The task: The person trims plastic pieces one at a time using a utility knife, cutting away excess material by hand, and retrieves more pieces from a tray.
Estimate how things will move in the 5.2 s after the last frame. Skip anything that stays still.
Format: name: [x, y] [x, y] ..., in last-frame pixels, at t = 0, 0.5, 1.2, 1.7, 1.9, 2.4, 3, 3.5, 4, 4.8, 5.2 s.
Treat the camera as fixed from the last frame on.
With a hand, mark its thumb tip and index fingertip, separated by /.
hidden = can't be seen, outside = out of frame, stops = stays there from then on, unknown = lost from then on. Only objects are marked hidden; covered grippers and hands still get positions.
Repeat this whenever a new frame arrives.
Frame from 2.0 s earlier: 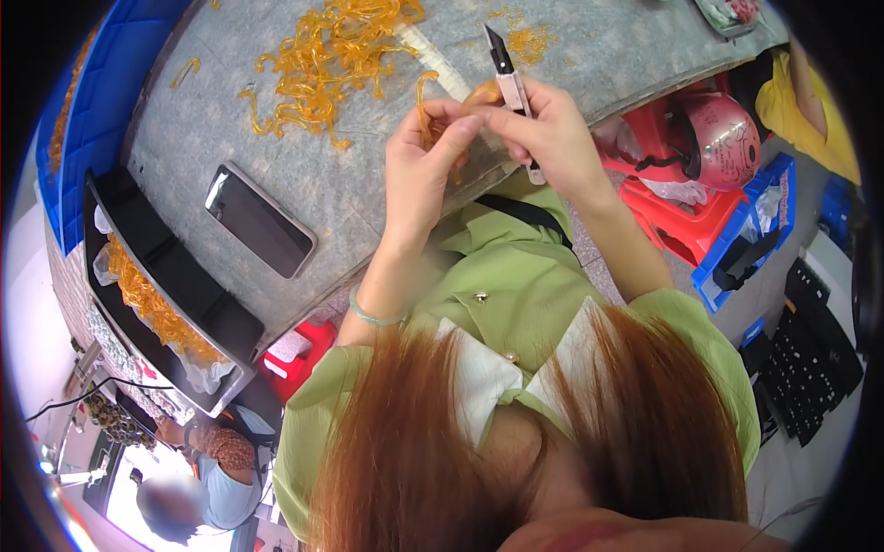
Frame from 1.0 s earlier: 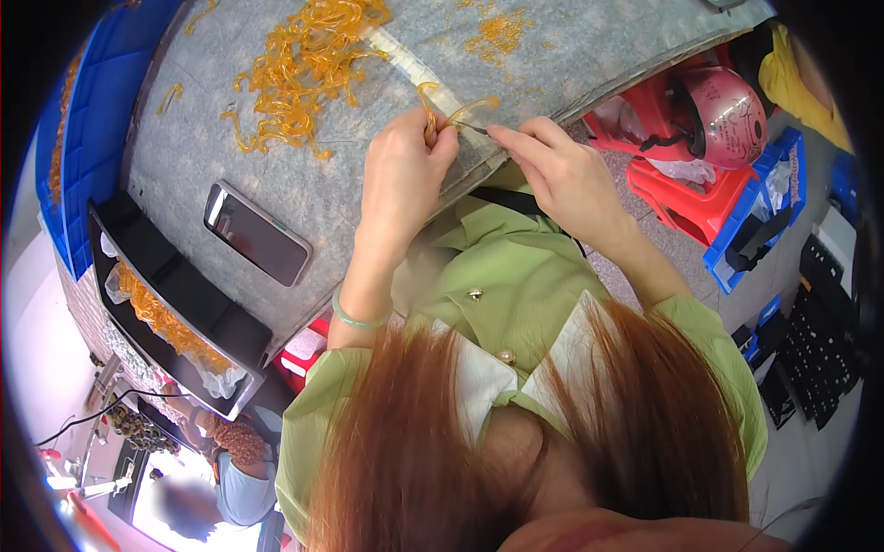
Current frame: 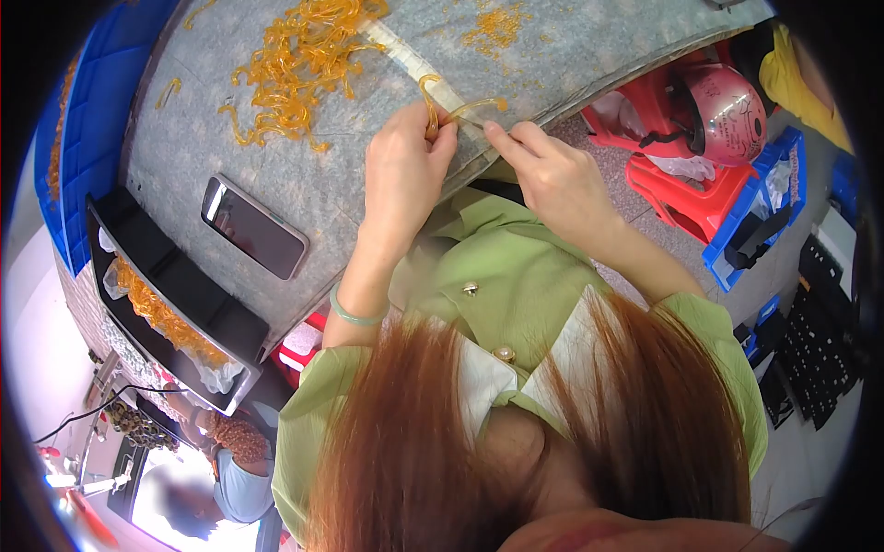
utility knife: [497, 137] [426, 46] [461, 68] [480, 102] [505, 82] [502, 140] [492, 140] [488, 142] [489, 144] [432, 57] [457, 52]
curved amber plastic piece: [427, 95] [321, 132] [318, 132] [350, 126] [383, 116] [427, 104] [432, 103] [437, 108] [437, 108] [139, 273] [145, 363]
curved amber plastic piece: [475, 103] [350, 135] [327, 138] [344, 134] [378, 126] [439, 117] [444, 120] [449, 125] [451, 125] [151, 283] [139, 373]
curved amber plastic piece: hidden hidden [425, 100] [403, 101] [440, 104] [484, 107] [486, 106] [494, 116] [493, 118] [139, 263] hidden
curved amber plastic piece: hidden hidden [398, 79] [417, 82] [410, 70] [410, 70] [410, 70] [410, 70] [410, 70] [399, 69] [390, 61]
left hand: [450, 129]/[438, 128] [349, 146]/[359, 143] [350, 125]/[359, 114] [394, 132]/[393, 128] [426, 135]/[426, 135] [455, 135]/[436, 141] [457, 135]/[442, 138] [459, 136]/[449, 133] [457, 138]/[450, 135] [173, 280]/[179, 277] [154, 341]/[139, 360]
right hand: [525, 168]/[496, 129] [416, 72]/[424, 50] [430, 86]/[433, 89] [458, 111]/[457, 130] [496, 95]/[491, 89] [521, 162]/[500, 131] [517, 168]/[489, 128] [521, 180]/[492, 133] [521, 183]/[494, 137] [436, 68]/[433, 55] [433, 77]/[433, 75]

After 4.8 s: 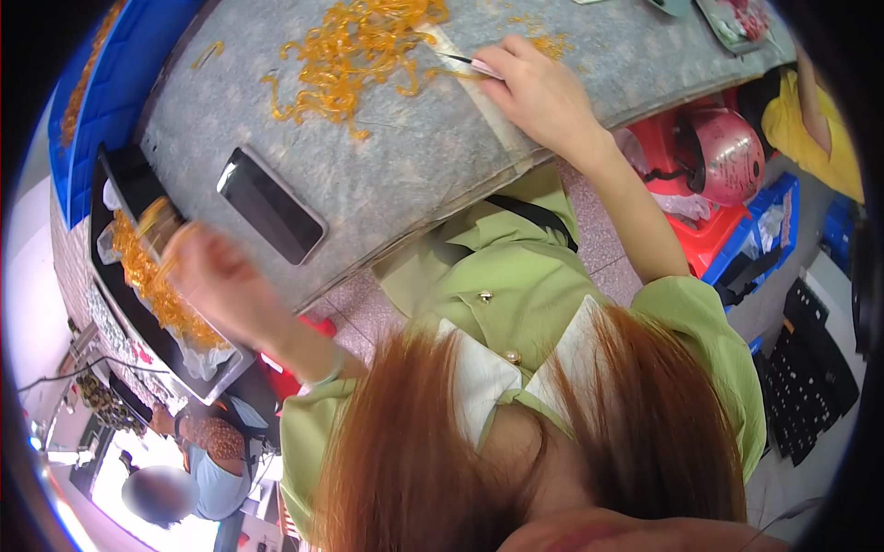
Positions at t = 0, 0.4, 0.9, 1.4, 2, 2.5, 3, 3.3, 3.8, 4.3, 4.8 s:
utility knife: [485, 68] [512, 67] [548, 115] [523, 133] [543, 134] [568, 140] [538, 156] [534, 156] [530, 153] [533, 158] [441, 63]
curved amber plastic piece: [152, 221] [130, 332] hidden hidden hidden hidden hidden hidden hidden hidden hidden
curved amber plastic piece: [163, 235] [122, 343] hidden hidden hidden hidden hidden hidden hidden hidden hidden
curved amber plastic piece: [454, 73] [452, 63] [487, 94] [457, 119] [496, 110] [500, 117] [515, 120] [517, 120] [520, 122] [517, 122] [336, 146]
left hand: [187, 237]/[195, 234] [143, 311]/[124, 329] [264, 160]/[283, 142] [224, 226]/[227, 211] [489, 141]/[490, 137] [489, 145]/[477, 136] [491, 143]/[481, 139] [491, 143]/[481, 139] [490, 144]/[486, 139] [490, 145]/[483, 143] [365, 172]/[358, 152]
right hand: [487, 79]/[486, 66] [487, 85]/[485, 84] [512, 122]/[507, 114] [483, 150]/[484, 132] [512, 141]/[506, 137] [553, 140]/[545, 127] [546, 170]/[536, 148] [543, 171]/[531, 147] [543, 171]/[530, 145] [550, 183]/[537, 154] [426, 86]/[440, 68]

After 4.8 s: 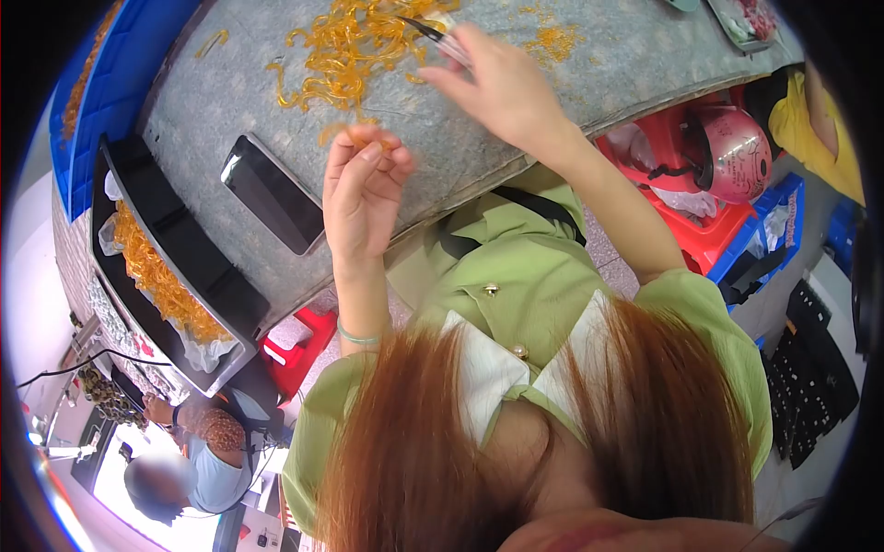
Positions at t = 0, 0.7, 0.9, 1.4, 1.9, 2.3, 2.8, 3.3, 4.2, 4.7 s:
utility knife: [453, 50] [545, 90] [583, 101] [547, 146] [543, 143] [542, 144] [534, 140] [566, 98] [521, 73] [596, 150]
curved amber plastic piece: [345, 131] [457, 199] [468, 193] hidden hidden hidden hidden [431, 205] hidden hidden
curved amber plastic piece: hidden [515, 79] [530, 104] [537, 110] [536, 111] [536, 111] [538, 112] [434, 94] [469, 135] [498, 146]
curved amber plastic piece: hidden hidden hidden hidden hidden hidden hidden hidden [498, 89] [522, 106]
left hand: [375, 158]/[368, 137] [495, 120]/[508, 126] [499, 118]/[494, 122] [506, 129]/[492, 127] [505, 128]/[492, 128] [505, 128]/[492, 128] [506, 131]/[494, 131] [423, 130]/[422, 120] [485, 112]/[484, 106] [494, 124]/[488, 125]
right hand: [437, 72]/[452, 55] [506, 99]/[505, 78] [569, 119]/[565, 99] [554, 161]/[543, 130] [553, 162]/[539, 127] [554, 162]/[540, 128] [556, 174]/[534, 128] [550, 107]/[553, 79] [540, 85]/[531, 70] [595, 161]/[588, 134]

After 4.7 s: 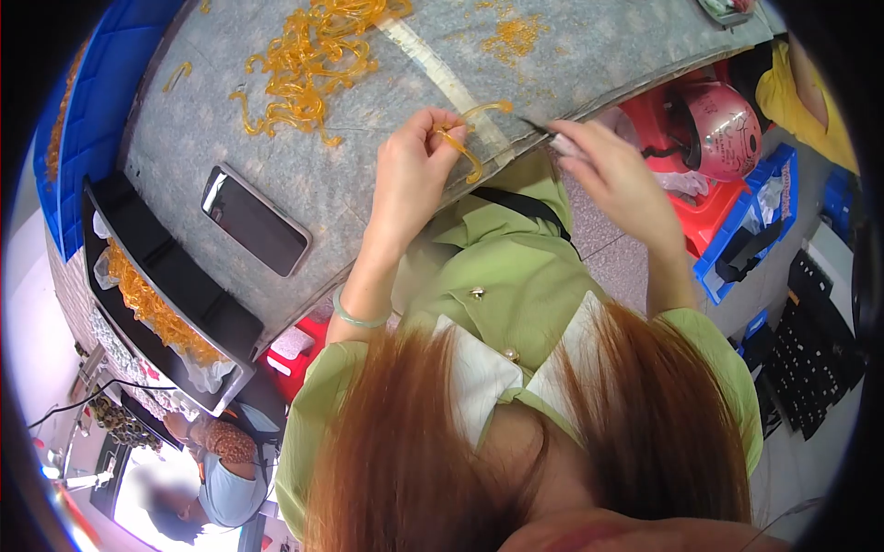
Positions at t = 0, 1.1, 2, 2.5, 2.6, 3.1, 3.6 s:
utility knife: [566, 146] [498, 130] [513, 144] [507, 140] [507, 141] [509, 144] [428, 100]
curved amber plastic piece: [464, 152] [464, 125] [445, 107] [445, 107] [445, 107] [445, 107] hidden
curved amber plastic piece: [485, 108] [393, 84] [496, 109] [501, 110] [503, 112] [502, 111] [342, 134]
left hand: [457, 130]/[452, 131] [390, 117]/[382, 113] [471, 134]/[460, 130] [472, 133]/[463, 131] [472, 134]/[465, 130] [472, 133]/[463, 131] [347, 163]/[358, 168]
right hand: [567, 158]/[557, 130] [489, 149]/[492, 112] [532, 169]/[512, 135] [537, 169]/[508, 134] [537, 170]/[509, 135] [536, 183]/[512, 141] [428, 117]/[439, 103]

